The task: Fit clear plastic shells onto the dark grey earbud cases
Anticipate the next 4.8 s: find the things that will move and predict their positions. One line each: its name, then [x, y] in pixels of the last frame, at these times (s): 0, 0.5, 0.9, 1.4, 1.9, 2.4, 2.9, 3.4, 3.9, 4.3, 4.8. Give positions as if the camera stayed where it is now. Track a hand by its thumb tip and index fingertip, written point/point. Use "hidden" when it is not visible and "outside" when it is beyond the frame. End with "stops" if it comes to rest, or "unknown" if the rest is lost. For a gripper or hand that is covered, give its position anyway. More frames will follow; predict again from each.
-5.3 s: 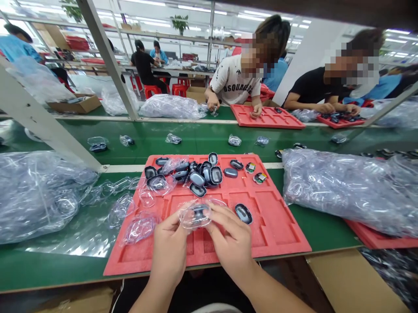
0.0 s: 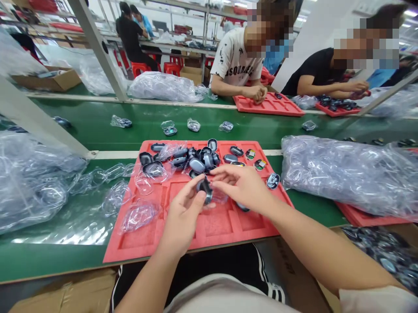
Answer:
dark grey earbud case: [205, 190] [195, 203] [199, 207] [207, 212] [193, 212] [191, 210] [178, 212] [206, 198] [204, 199] [198, 200] [200, 191]
clear plastic shell: [219, 197] [216, 196] [216, 198] [221, 197] [210, 203] [210, 200] [227, 183] [228, 185] [227, 187] [225, 190] [220, 191]
left hand: [203, 189]/[201, 175] [211, 203]/[206, 186] [218, 204]/[213, 192] [212, 218]/[218, 197] [205, 215]/[208, 199] [204, 211]/[202, 194] [199, 204]/[190, 188] [222, 196]/[220, 188] [217, 191]/[221, 193] [221, 194]/[222, 198] [217, 183]/[218, 185]
right hand: [215, 185]/[209, 179] [223, 190]/[215, 190] [225, 190]/[218, 190] [213, 206]/[210, 187] [205, 209]/[200, 191] [210, 197]/[204, 189] [237, 168]/[224, 175] [240, 170]/[232, 181] [228, 197]/[237, 168] [220, 201]/[226, 171] [221, 199]/[228, 166]

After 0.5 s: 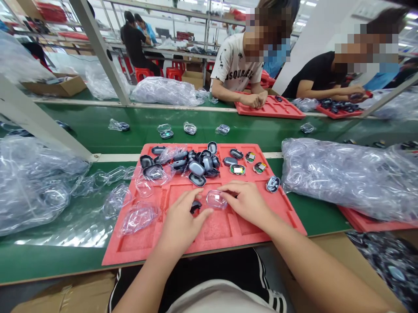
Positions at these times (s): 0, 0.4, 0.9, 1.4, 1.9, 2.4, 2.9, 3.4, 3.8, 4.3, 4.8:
dark grey earbud case: [195, 207] [198, 210] [206, 216] [191, 216] [190, 214] [176, 216] [205, 202] [203, 203] [197, 204] [199, 195] [195, 196]
clear plastic shell: [216, 200] [215, 202] [220, 201] [209, 206] [209, 203] [226, 187] [227, 189] [226, 190] [224, 194] [219, 195] [218, 202]
left hand: [210, 207]/[205, 190] [217, 208]/[212, 196] [211, 222]/[215, 201] [203, 219]/[206, 203] [203, 215]/[200, 197] [197, 208]/[188, 192] [221, 200]/[218, 192] [216, 195]/[219, 197] [219, 198]/[220, 202] [215, 187]/[216, 189] [217, 185]/[213, 195]
right hand: [222, 194]/[214, 193] [224, 194]/[216, 193] [211, 210]/[209, 191] [203, 213]/[198, 194] [208, 201]/[203, 193] [235, 172]/[223, 179] [238, 174]/[231, 185] [226, 201]/[235, 172] [217, 206]/[224, 175] [219, 203]/[226, 170] [216, 222]/[230, 174]

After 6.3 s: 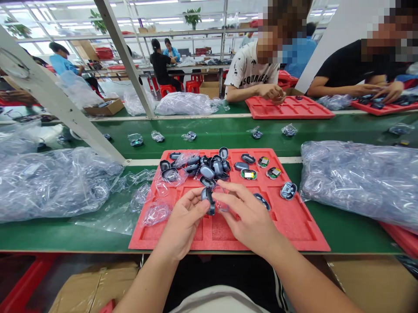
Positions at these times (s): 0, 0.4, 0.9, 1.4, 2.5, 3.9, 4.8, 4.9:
dark grey earbud case: [208, 201] [204, 205] [200, 209] [190, 211] [197, 210] [199, 207] [203, 211] [203, 210]
clear plastic shell: [222, 203] [218, 198] [212, 202] [203, 201] [201, 197] [199, 202] [204, 219] [204, 218]
earbud case insert with battery: [249, 175] [249, 175] [245, 174] [227, 207] [220, 208] [200, 206] [204, 215] [204, 214]
left hand: [211, 199]/[210, 190] [205, 202]/[209, 196] [197, 208]/[201, 203] [185, 209]/[190, 205] [198, 216]/[192, 203] [198, 208]/[197, 197] [197, 211]/[194, 200] [199, 211]/[196, 199]
right hand: [227, 205]/[212, 197] [220, 212]/[208, 205] [246, 174]/[246, 166] [231, 202]/[227, 207] [227, 201]/[222, 198] [202, 214]/[207, 201] [207, 216]/[208, 203] [208, 215]/[209, 203]

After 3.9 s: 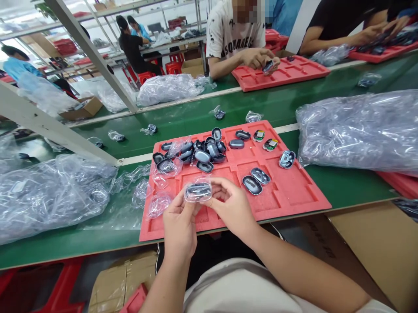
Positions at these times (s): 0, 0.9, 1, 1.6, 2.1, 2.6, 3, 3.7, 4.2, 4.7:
dark grey earbud case: [198, 192] [203, 194] [202, 194] [203, 194] [206, 187] [204, 178] [239, 121] [216, 122] stops
clear plastic shell: [198, 187] [205, 202] [205, 202] [205, 203] [207, 192] [205, 171] [236, 114] [216, 120] stops
clear plastic shell: hidden hidden hidden hidden hidden hidden [201, 181] [201, 181] [203, 185] [205, 189]
earbud case insert with battery: [198, 190] [203, 198] [203, 197] [203, 193] [202, 189] [199, 177] [239, 120] hidden hidden hidden
dark grey earbud case: [243, 135] [243, 135] [243, 135] [243, 135] [243, 135] [243, 135] [243, 135] [242, 135] [196, 184] [188, 202]
left hand: [195, 193]/[194, 182] [196, 196]/[192, 186] [198, 196]/[193, 184] [198, 193]/[193, 185] [201, 184]/[200, 175] [208, 182]/[204, 168] [204, 182]/[201, 171] [200, 191]/[206, 182] [200, 186]/[194, 174] [195, 198]/[195, 201]
right hand: [202, 198]/[205, 184] [206, 198]/[206, 186] [208, 197]/[206, 185] [210, 190]/[206, 186] [208, 185]/[213, 184] [211, 178]/[208, 173] [241, 119]/[242, 117] [245, 130]/[244, 129] [203, 177]/[201, 181] [212, 184]/[205, 181]

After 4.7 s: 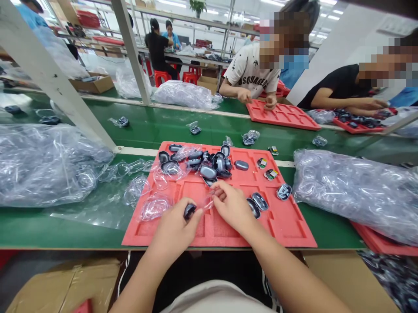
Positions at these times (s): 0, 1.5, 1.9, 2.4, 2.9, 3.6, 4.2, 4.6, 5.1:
clear plastic shell: [206, 201] [238, 202] [229, 203] [225, 204] [230, 197] [228, 195] [225, 198] [230, 200] [227, 195]
dark grey earbud case: [189, 211] [210, 206] [202, 210] [200, 204] [201, 208] [217, 199] [216, 203] [221, 207] [216, 202]
earbud case insert with battery: [270, 175] [270, 175] [270, 175] [270, 175] [270, 175] [270, 175] [270, 175] [271, 174] [257, 177]
left hand: [199, 208]/[196, 212] [233, 210]/[221, 206] [224, 211]/[213, 210] [220, 202]/[210, 201] [227, 205]/[212, 202] [217, 199]/[216, 184] [218, 204]/[219, 192] [220, 206]/[222, 200] [216, 204]/[215, 195]
right hand: [216, 198]/[210, 192] [230, 215]/[240, 187] [224, 217]/[231, 189] [221, 217]/[228, 188] [225, 212]/[237, 179] [231, 203]/[227, 182] [232, 214]/[215, 203] [276, 174]/[263, 170] [267, 178]/[251, 177]

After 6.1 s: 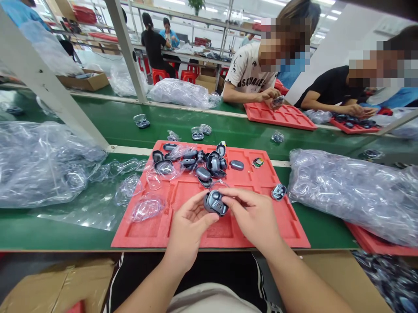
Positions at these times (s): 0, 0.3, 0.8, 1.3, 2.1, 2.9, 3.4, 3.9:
clear plastic shell: [219, 187] [220, 188] [221, 188] [214, 188] [214, 210] [197, 126] [203, 123] [203, 123]
dark grey earbud case: [210, 203] [211, 203] [213, 204] [211, 200] [213, 200] [197, 134] [203, 128] [203, 128]
earbud case insert with battery: [217, 203] [218, 205] [219, 204] [217, 198] [219, 205] [192, 129] hidden hidden
earbud case insert with battery: [223, 143] [223, 143] [223, 143] [223, 143] [223, 143] [223, 143] [223, 143] [171, 119]
left hand: [220, 213]/[208, 191] [220, 214]/[209, 192] [217, 206]/[214, 188] [212, 197]/[209, 183] [208, 200]/[208, 190] unknown
right hand: [225, 197]/[217, 192] [226, 197]/[218, 191] [231, 198]/[218, 200] [215, 204]/[220, 192] [221, 198]/[215, 190] [199, 134]/[198, 134] [206, 125]/[208, 127] [186, 135]/[187, 130]

